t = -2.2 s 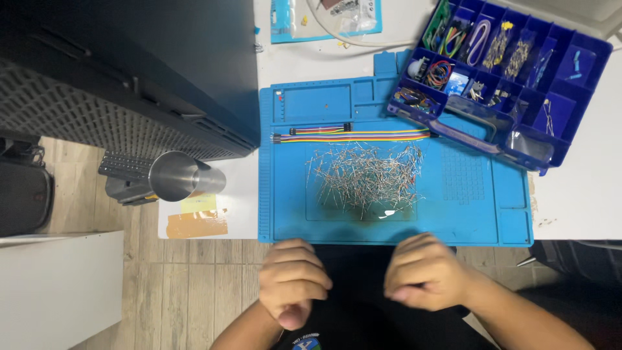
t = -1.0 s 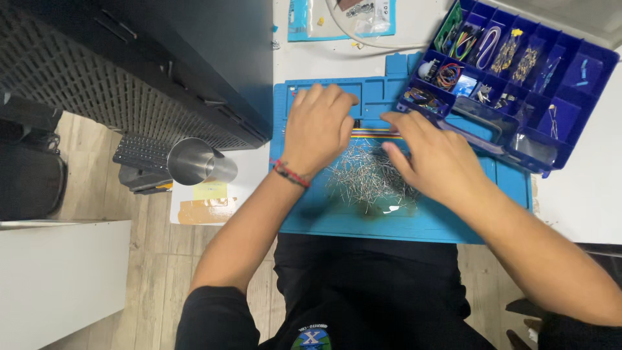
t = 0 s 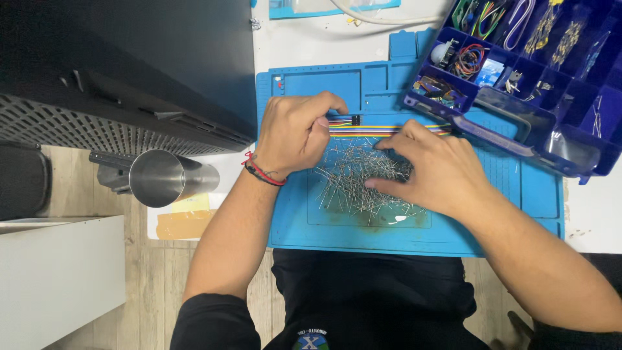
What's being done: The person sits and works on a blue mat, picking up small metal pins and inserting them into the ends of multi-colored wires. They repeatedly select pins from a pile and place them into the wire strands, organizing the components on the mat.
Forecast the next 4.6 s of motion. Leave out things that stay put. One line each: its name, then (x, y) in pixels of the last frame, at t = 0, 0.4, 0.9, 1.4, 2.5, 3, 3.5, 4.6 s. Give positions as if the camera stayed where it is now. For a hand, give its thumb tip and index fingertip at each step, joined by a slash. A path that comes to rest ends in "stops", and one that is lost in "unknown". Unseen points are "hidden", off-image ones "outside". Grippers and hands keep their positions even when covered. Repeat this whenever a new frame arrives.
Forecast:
small resistor with thin wire leads: hidden hidden hidden (376, 153) (393, 143) (403, 142) (393, 143) (396, 141)
left hand: (323, 117)/(343, 115) (334, 123)/(351, 123) (356, 128)/(360, 132) (372, 144)/(366, 142) (386, 149)/(390, 148) (390, 157)/(393, 144) (388, 148)/(394, 143) (388, 147)/(393, 145)
right hand: (374, 185)/(380, 149) (384, 173)/(380, 157) (382, 176)/(385, 155) (386, 159)/(384, 154) (401, 138)/(397, 136) (410, 132)/(406, 133) (398, 141)/(397, 134) (404, 134)/(403, 136)

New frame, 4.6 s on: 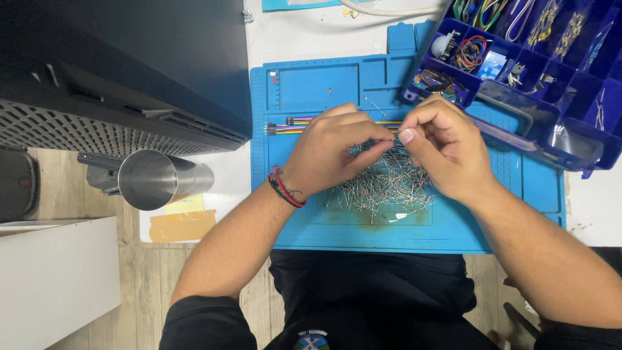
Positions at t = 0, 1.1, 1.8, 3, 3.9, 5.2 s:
small resistor with thin wire leads: (397, 137) (441, 99) outside hidden hidden hidden
left hand: (388, 143)/(393, 142) (379, 130)/(378, 134) (382, 133)/(379, 133) (366, 127)/(356, 117) (370, 116)/(362, 121) (386, 134)/(385, 133)
right hand: (405, 130)/(403, 132) (449, 101)/(456, 98) outside (398, 133)/(400, 131) (398, 135)/(399, 126) (400, 126)/(398, 127)

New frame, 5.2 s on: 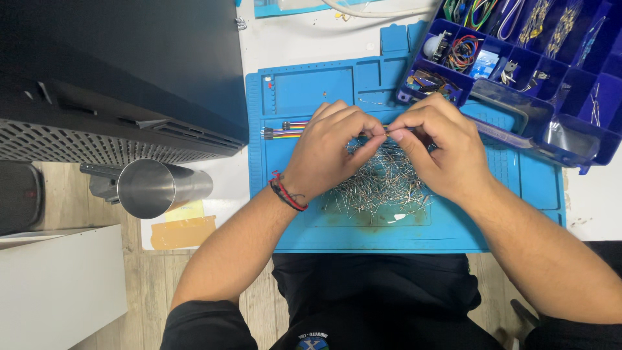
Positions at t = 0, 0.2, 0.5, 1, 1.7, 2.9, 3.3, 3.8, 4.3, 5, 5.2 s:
small resistor with thin wire leads: (387, 132) (387, 135) (388, 134) (387, 135) (500, 66) hidden hidden hidden hidden hidden hidden
small resistor with thin wire leads: (374, 102) (374, 102) (374, 102) (374, 102) (374, 102) (374, 102) (374, 102) hidden hidden hidden (387, 108)
left hand: (381, 136)/(379, 135) (381, 136)/(380, 138) (383, 136)/(379, 137) (381, 135)/(379, 138) (378, 136)/(374, 144) (365, 132)/(369, 126) (370, 141)/(368, 126) (377, 129)/(378, 106) (369, 109)/(379, 100) (379, 110)/(376, 109) (382, 106)/(375, 107)
right hand: (394, 128)/(393, 128) (395, 128)/(392, 128) (398, 126)/(394, 129) (399, 130)/(401, 118) (511, 66)/(521, 67) (519, 64)/(527, 104) (401, 134)/(387, 120) (412, 126)/(410, 104) (448, 112)/(450, 97) stops

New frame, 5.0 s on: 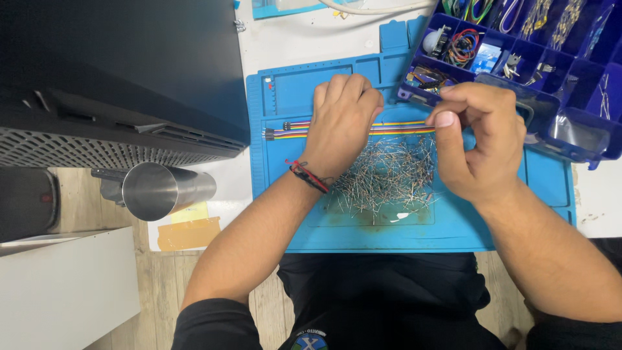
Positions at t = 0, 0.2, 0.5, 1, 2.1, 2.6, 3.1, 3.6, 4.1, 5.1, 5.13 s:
small resistor with thin wire leads: hidden (386, 107) (390, 108) (391, 128) (390, 131) (382, 121) (383, 126) (387, 134) (392, 131) (561, 25) (563, 20)
left hand: (380, 108)/(376, 107) (382, 105)/(375, 106) (381, 111)/(383, 114) (390, 137)/(390, 127) (387, 133)/(383, 133) (380, 124)/(376, 124) (379, 127)/(375, 121) (382, 134)/(383, 134) (382, 132)/(387, 135) (348, 100)/(362, 98) (349, 100)/(363, 98)
right hand: (449, 111)/(452, 96) (446, 111)/(451, 95) (416, 114)/(423, 102) (402, 125)/(399, 126) (394, 130)/(396, 132) (428, 111)/(442, 97) (380, 150)/(396, 125) (385, 140)/(399, 135) (393, 133)/(407, 136) (559, 29)/(575, 49) (556, 26)/(577, 41)

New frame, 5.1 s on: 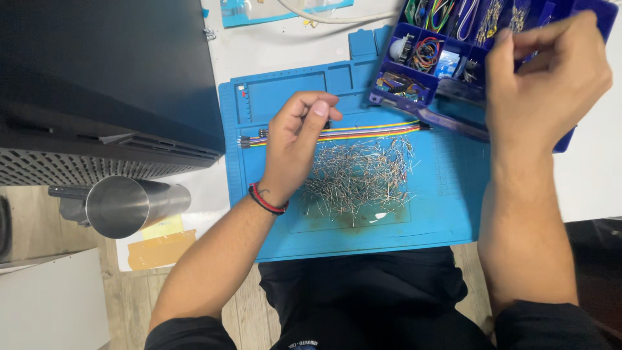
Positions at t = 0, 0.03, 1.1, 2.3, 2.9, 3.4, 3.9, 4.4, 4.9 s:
left hand: (323, 104)/(336, 102) (323, 105)/(337, 102) (313, 106)/(296, 131) (300, 139)/(293, 148) (307, 146)/(301, 150) (315, 144)/(312, 157) (332, 150)/(326, 151) (348, 142)/(340, 149) (348, 141)/(340, 150)
right hand: (510, 36)/(524, 53) (507, 33)/(525, 46) (340, 190)/(334, 165) (344, 156)/(352, 146) (356, 143)/(356, 141) (357, 140)/(352, 140) (357, 144)/(352, 135) (360, 134)/(359, 132) (361, 134)/(359, 137)

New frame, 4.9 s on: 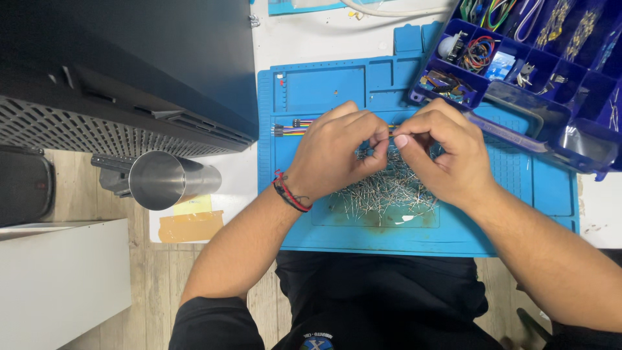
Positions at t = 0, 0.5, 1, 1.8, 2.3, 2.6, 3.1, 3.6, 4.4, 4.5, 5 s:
small resistor with thin wire leads: (392, 136) (394, 135) (388, 136) (400, 131) (395, 130) (399, 130) stops
left hand: (386, 139)/(377, 146) (389, 138)/(383, 144) (383, 129)/(386, 129) (395, 135)/(399, 129) (389, 129)/(393, 126) (386, 128)/(395, 125) (388, 131)/(393, 127) (386, 130)/(391, 127) (389, 133)/(394, 130) stops
right hand: (400, 133)/(397, 136) (401, 130)/(399, 133) (388, 148)/(400, 124) (402, 130)/(405, 129) (402, 129)/(409, 126) (409, 125)/(411, 126) (410, 126)/(410, 128) (415, 125)/(417, 119) (404, 129)/(412, 128) stops

